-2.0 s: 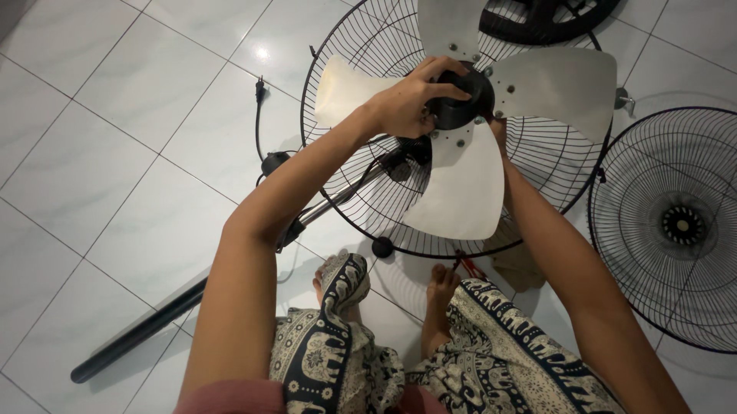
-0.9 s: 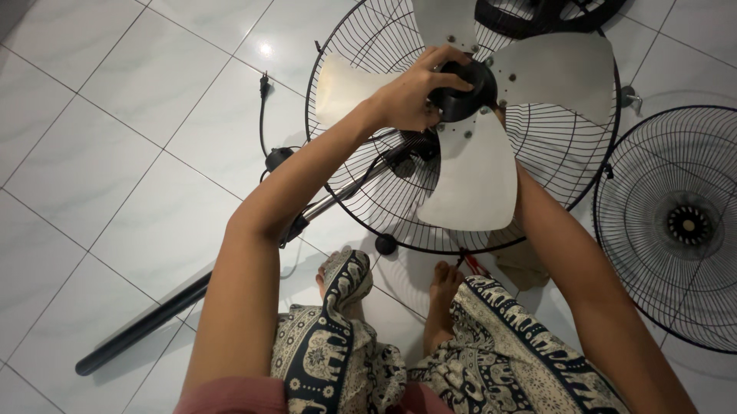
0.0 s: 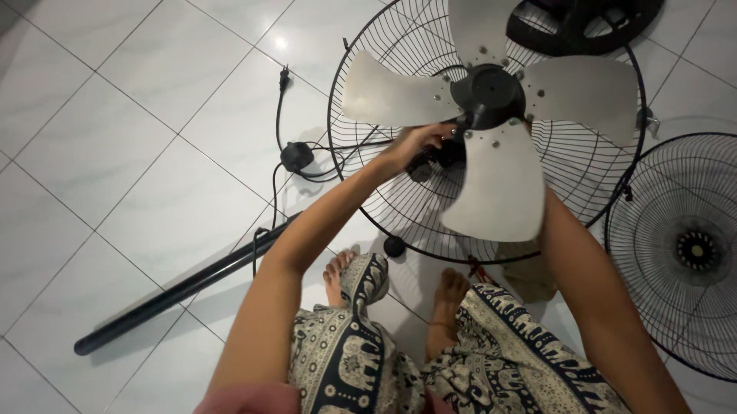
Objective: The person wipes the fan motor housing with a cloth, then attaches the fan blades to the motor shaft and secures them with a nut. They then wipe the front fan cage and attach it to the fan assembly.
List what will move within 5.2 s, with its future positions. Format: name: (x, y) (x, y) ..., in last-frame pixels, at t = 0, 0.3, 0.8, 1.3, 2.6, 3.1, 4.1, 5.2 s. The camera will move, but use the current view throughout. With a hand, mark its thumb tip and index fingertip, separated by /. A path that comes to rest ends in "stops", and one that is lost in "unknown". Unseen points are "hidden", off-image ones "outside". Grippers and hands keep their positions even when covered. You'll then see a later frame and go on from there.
white four-blade fan propeller with black hub: (488, 97) (482, 91) (486, 95) (491, 90) (502, 82) (480, 84) (470, 92) (437, 92)
fan body with rear wire cage and pole: (478, 122) (475, 115) (472, 111) (470, 106) (476, 106) (464, 102) (472, 109) (450, 125)
left hand: (440, 128)/(450, 126) (462, 108)/(469, 109) (467, 81)/(469, 95) (479, 79)/(487, 86) (488, 75)/(498, 83) (459, 80)/(470, 89) (453, 93)/(447, 95) (421, 85)/(423, 84)

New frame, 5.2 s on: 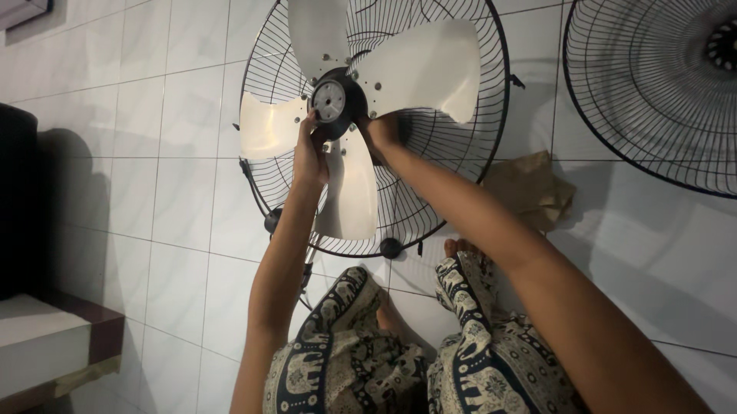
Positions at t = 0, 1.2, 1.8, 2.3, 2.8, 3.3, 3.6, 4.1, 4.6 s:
right hand: (353, 115)/(360, 95) (360, 114)/(363, 107) (350, 125)/(351, 125) (351, 129)/(354, 129) (355, 128)/(357, 124) (357, 127)/(362, 133) (358, 126)/(360, 131) (356, 123)/(358, 122) (348, 103)/(356, 87)

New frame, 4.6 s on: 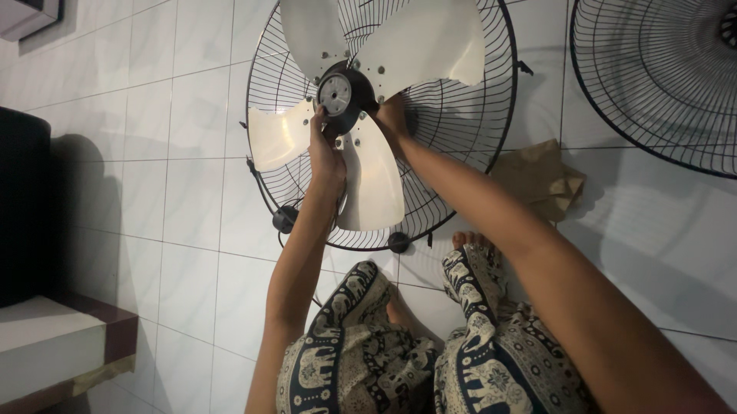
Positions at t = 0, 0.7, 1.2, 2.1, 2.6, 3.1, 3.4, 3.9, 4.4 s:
white four-blade fan propeller with black hub: (343, 95) (349, 96) (352, 98) (343, 111) (349, 117) (350, 115) (351, 116) stops
fan body with rear wire cage and pole: (380, 110) (385, 111) (387, 113) (349, 119) (346, 129) (343, 126) stops
left hand: (318, 115)/(325, 104) (327, 114)/(337, 109) (329, 115)/(339, 111) (331, 123)/(340, 122) (338, 127)/(347, 125) (341, 124)/(353, 123) (344, 125)/(357, 121) (343, 129)/(355, 125) (342, 133)/(354, 129)
right hand: (356, 102)/(363, 86) (352, 140)/(358, 129) (354, 136)/(356, 127) (389, 117)/(368, 123) (356, 107)/(364, 111) (358, 106)/(364, 108) (357, 110)/(367, 116) (361, 110)/(364, 116) (368, 111)/(369, 114)

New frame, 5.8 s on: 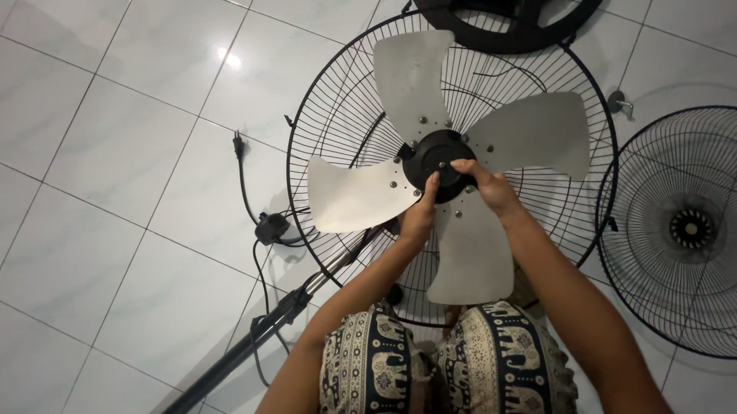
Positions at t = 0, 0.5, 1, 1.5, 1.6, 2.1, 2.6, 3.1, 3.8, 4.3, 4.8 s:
white four-blade fan propeller with black hub: (440, 166) (436, 165) (436, 163) (425, 162) (425, 158) (424, 149) (429, 146) (430, 150) (429, 155) (436, 153) (426, 146)
fan body with rear wire cage and pole: (449, 168) (444, 166) (445, 164) (432, 171) (438, 159) stops
left hand: (436, 178)/(439, 179) (427, 172)/(427, 172) (427, 169)/(426, 168) (410, 167)/(414, 175) (396, 170)/(402, 184) (437, 178)/(425, 125) (437, 173)/(418, 123) (441, 180)/(427, 124) (442, 178)/(432, 126) (439, 167)/(442, 142) (431, 151)/(432, 135)
right hand: (463, 163)/(452, 167) (454, 169)/(447, 168) (452, 166)/(447, 163) (452, 167)/(434, 167) (463, 180)/(450, 185) (444, 90)/(439, 117) (434, 144)/(422, 127) (439, 150)/(430, 138) (432, 152)/(433, 141) (546, 177)/(542, 169) (529, 276)/(526, 277)

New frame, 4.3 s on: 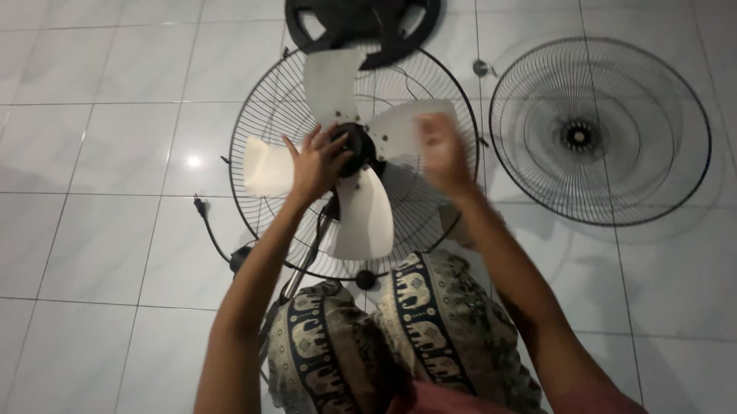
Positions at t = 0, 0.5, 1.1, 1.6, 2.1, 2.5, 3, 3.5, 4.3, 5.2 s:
white four-blade fan propeller with black hub: (350, 148) (340, 145) (351, 133) (351, 133) (342, 142) (348, 134) (347, 140) stops
round black blade nut: (365, 279) (365, 279) (371, 286) (376, 292) (485, 198) (326, 133) (323, 138) (324, 136) (321, 140) (325, 142)
left hand: (350, 157)/(344, 136) (339, 146)/(336, 133) (232, 160)/(235, 156) (202, 223)/(193, 220) (316, 188)/(300, 198) (337, 155)/(318, 161) (328, 161)/(323, 163) stops
right hand: (422, 132)/(419, 127) (476, 228)/(475, 230) (353, 280)/(345, 265) (382, 304)/(370, 294) (485, 216)/(479, 205) (332, 144)/(307, 132) (336, 144)/(308, 140) (312, 150)/(333, 130) (299, 145)/(332, 118) (326, 157)/(305, 133)

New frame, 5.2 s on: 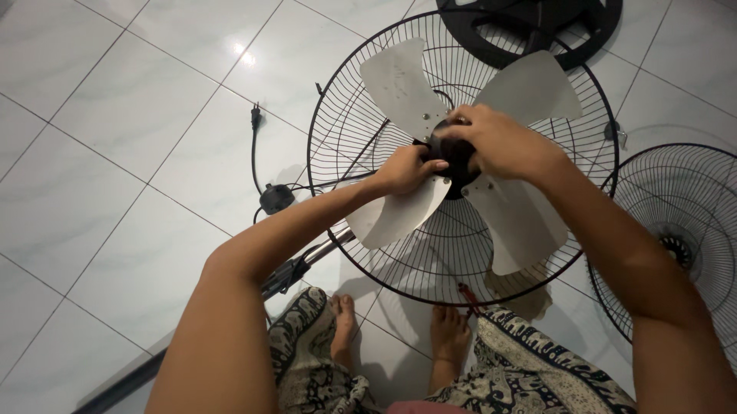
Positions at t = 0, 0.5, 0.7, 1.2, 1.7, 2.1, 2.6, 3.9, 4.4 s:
left hand: (445, 166)/(430, 163) (445, 166)/(427, 164) (443, 165)/(431, 162) (444, 166)/(430, 163) (443, 167)/(428, 165) (441, 161)/(446, 162) stops
right hand: (456, 163)/(446, 129) (456, 172)/(444, 110) (452, 158)/(460, 130) (460, 166)/(441, 117) (465, 172)/(439, 129) (444, 150)/(467, 135) (442, 148)/(463, 133) (488, 142)/(499, 156) (460, 159)/(463, 137)

